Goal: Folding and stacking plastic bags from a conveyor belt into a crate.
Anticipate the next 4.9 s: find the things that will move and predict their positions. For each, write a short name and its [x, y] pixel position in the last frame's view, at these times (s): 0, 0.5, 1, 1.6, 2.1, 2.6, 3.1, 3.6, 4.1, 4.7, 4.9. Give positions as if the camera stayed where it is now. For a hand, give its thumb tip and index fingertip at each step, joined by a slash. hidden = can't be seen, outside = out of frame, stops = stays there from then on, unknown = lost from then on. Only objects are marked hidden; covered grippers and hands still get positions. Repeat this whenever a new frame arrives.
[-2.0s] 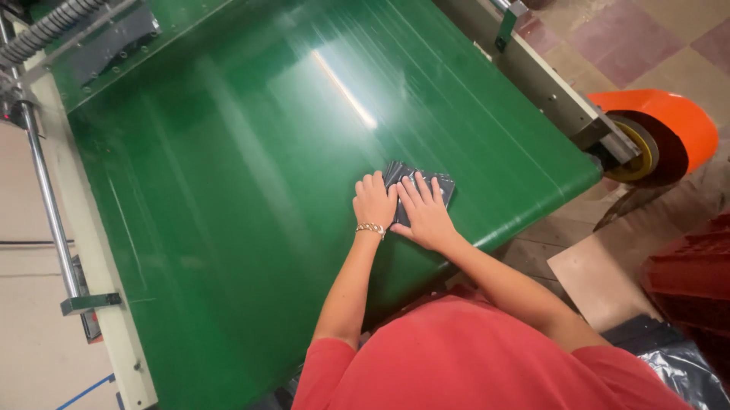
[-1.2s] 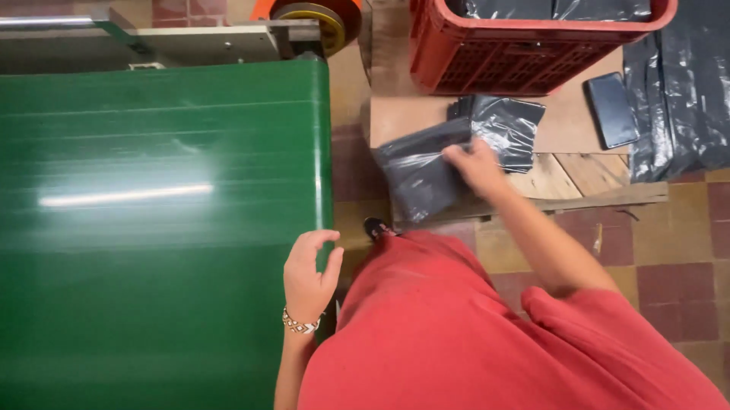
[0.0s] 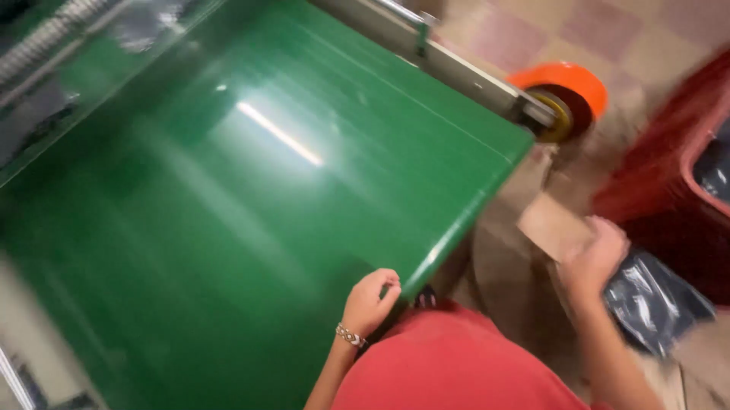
black plastic bag: [29, 120] [29, 120] [29, 120] [29, 120] [29, 120] [206, 328] [212, 323] [211, 326] [211, 325] [212, 319] [207, 325]
left hand: [396, 287]/[397, 283] [316, 351]/[313, 349] [289, 375]/[287, 372] [289, 378]/[277, 360] [310, 387]/[256, 371] [315, 386]/[257, 379] [314, 380]/[269, 363] [323, 379]/[270, 362] [315, 385]/[267, 371] [310, 383]/[266, 373] [306, 382]/[265, 371]
right hand: [575, 248]/[589, 221] [341, 311]/[330, 288] [318, 323]/[313, 309] [303, 329]/[299, 321] [299, 314]/[297, 292] [287, 320]/[290, 301] [243, 315]/[251, 304] [288, 368]/[280, 336] [268, 330]/[272, 335] [270, 348]/[279, 328] [262, 346]/[282, 353]

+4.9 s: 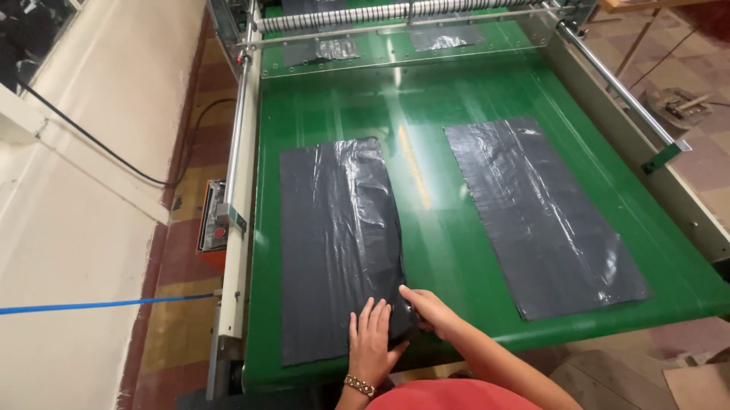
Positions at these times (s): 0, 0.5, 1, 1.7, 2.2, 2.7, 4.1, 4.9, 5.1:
black plastic bag: [342, 248] [342, 238] [357, 250] [357, 265] [356, 269] [357, 291] [403, 298] [414, 293] [414, 293]
black plastic bag: [542, 216] [542, 216] [542, 216] [542, 216] [542, 216] [542, 216] [542, 216] [531, 218] [526, 210]
left hand: [408, 341]/[389, 306] [328, 332]/[333, 317] [311, 307]/[315, 297] [318, 236]/[301, 223] [295, 249]/[335, 249] [299, 294]/[278, 285] [366, 293]/[364, 294] [547, 337]/[545, 303] [572, 333]/[562, 298]
right hand: [400, 286]/[409, 303] [410, 302]/[415, 269] [470, 270]/[446, 290] [390, 225]/[389, 196] [392, 238]/[386, 222] [409, 313]/[405, 304] [415, 309]/[406, 312] [617, 281]/[650, 279] [606, 273]/[627, 275]

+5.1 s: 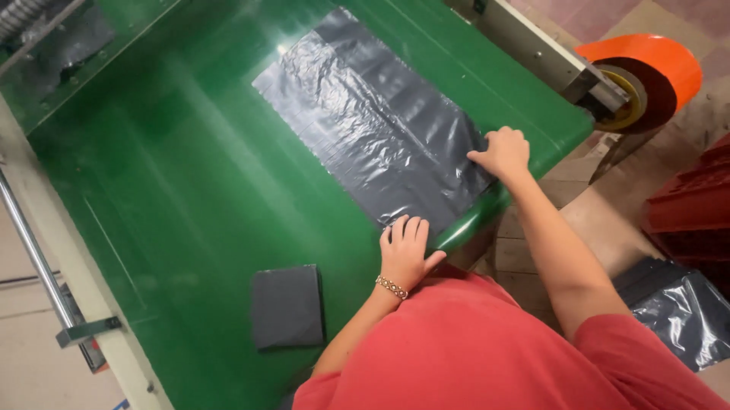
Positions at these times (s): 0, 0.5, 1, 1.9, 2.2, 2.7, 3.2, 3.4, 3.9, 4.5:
black plastic bag: [374, 128] [376, 122] [388, 165] [381, 157] [381, 159] [392, 178] [391, 173] [402, 179] [421, 176] [435, 163]
left hand: [445, 252]/[425, 223] [414, 235]/[409, 224] [348, 218]/[342, 215] [356, 153]/[335, 138] [344, 148]/[356, 143] [312, 194]/[330, 183] [369, 224]/[365, 230] [401, 242]/[392, 238] [387, 163]/[389, 178] [400, 166]/[385, 163]
right hand: [468, 157]/[489, 146] [463, 129]/[458, 104] [461, 141]/[458, 141] [376, 99]/[378, 79] [374, 96]/[365, 82] [445, 160]/[434, 160] [424, 196]/[400, 178] [403, 235]/[385, 224] [446, 183]/[440, 181] [458, 187]/[456, 175]

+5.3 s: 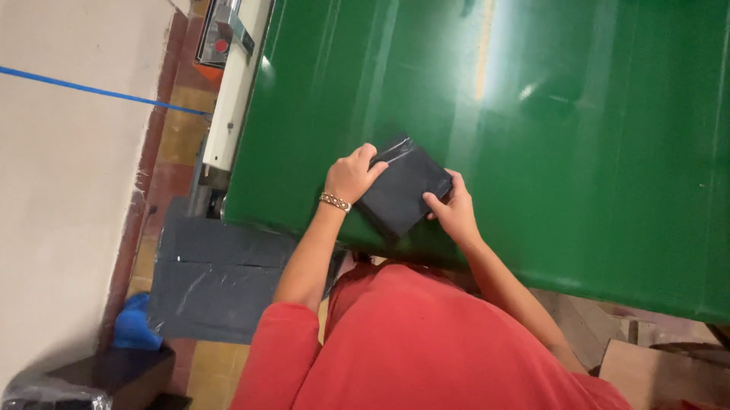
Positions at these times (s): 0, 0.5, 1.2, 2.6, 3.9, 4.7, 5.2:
black plastic bag: [401, 186] [402, 191] [531, 272] outside hidden hidden hidden
black plastic bag: hidden hidden hidden hidden [369, 59] [341, 121] [340, 113]
left hand: [386, 166]/[372, 156] [403, 165]/[385, 149] [560, 271]/[577, 245] [613, 329]/[609, 325] [389, 247]/[387, 203] [372, 228]/[368, 224] [272, 202]/[281, 197]
right hand: [427, 195]/[440, 172] [421, 199]/[437, 176] [548, 285]/[565, 276] outside [440, 199]/[443, 185] [385, 244]/[395, 195] [386, 217]/[385, 204]

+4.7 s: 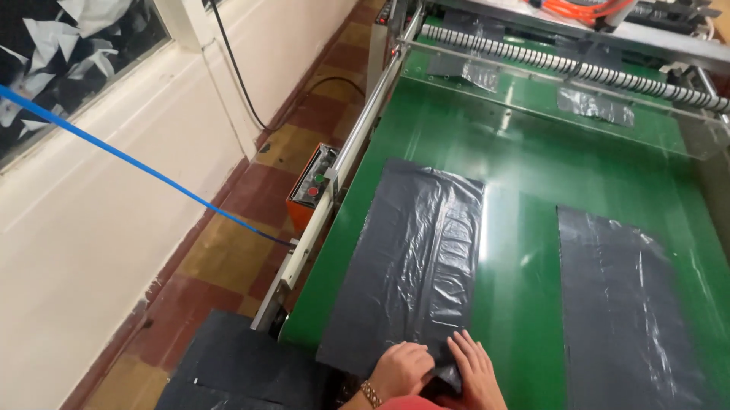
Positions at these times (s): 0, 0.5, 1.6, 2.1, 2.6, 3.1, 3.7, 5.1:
black plastic bag: [411, 268] [417, 261] [419, 276] [421, 273] [418, 293] [421, 304] [417, 306] [445, 327]
left hand: [433, 372]/[430, 367] [341, 331]/[348, 328] [386, 221]/[378, 212] [394, 227]/[385, 218] [341, 235]/[376, 253] [376, 276]/[363, 251] [368, 325]/[369, 291] [415, 292]/[410, 310]
right hand: [434, 395]/[450, 341] [455, 360]/[452, 347] [473, 249]/[485, 243] [456, 243]/[464, 234] [472, 314]/[466, 303] [447, 349]/[453, 337] [450, 335]/[468, 302] [455, 356]/[445, 360]

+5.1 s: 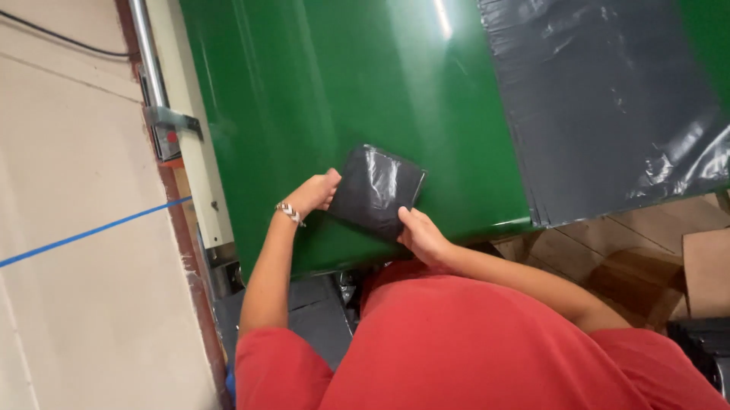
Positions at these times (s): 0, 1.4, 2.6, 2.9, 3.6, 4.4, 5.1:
black plastic bag: [376, 190] [361, 197] stops
black plastic bag: [605, 102] [633, 104] [532, 102] [527, 122] [549, 129] [588, 140] [489, 164]
left hand: [337, 171]/[345, 189] [584, 214]/[601, 209] [536, 83]/[530, 71] [437, 84]/[474, 86] [491, 178]/[483, 177] [571, 125]/[542, 125] [466, 176]/[455, 158]
right hand: [400, 210]/[394, 218] [728, 201]/[721, 188] [549, 36]/[556, 14] [600, 110]/[601, 100] [571, 171]/[573, 139] [598, 162]/[589, 162] [507, 169]/[514, 126]

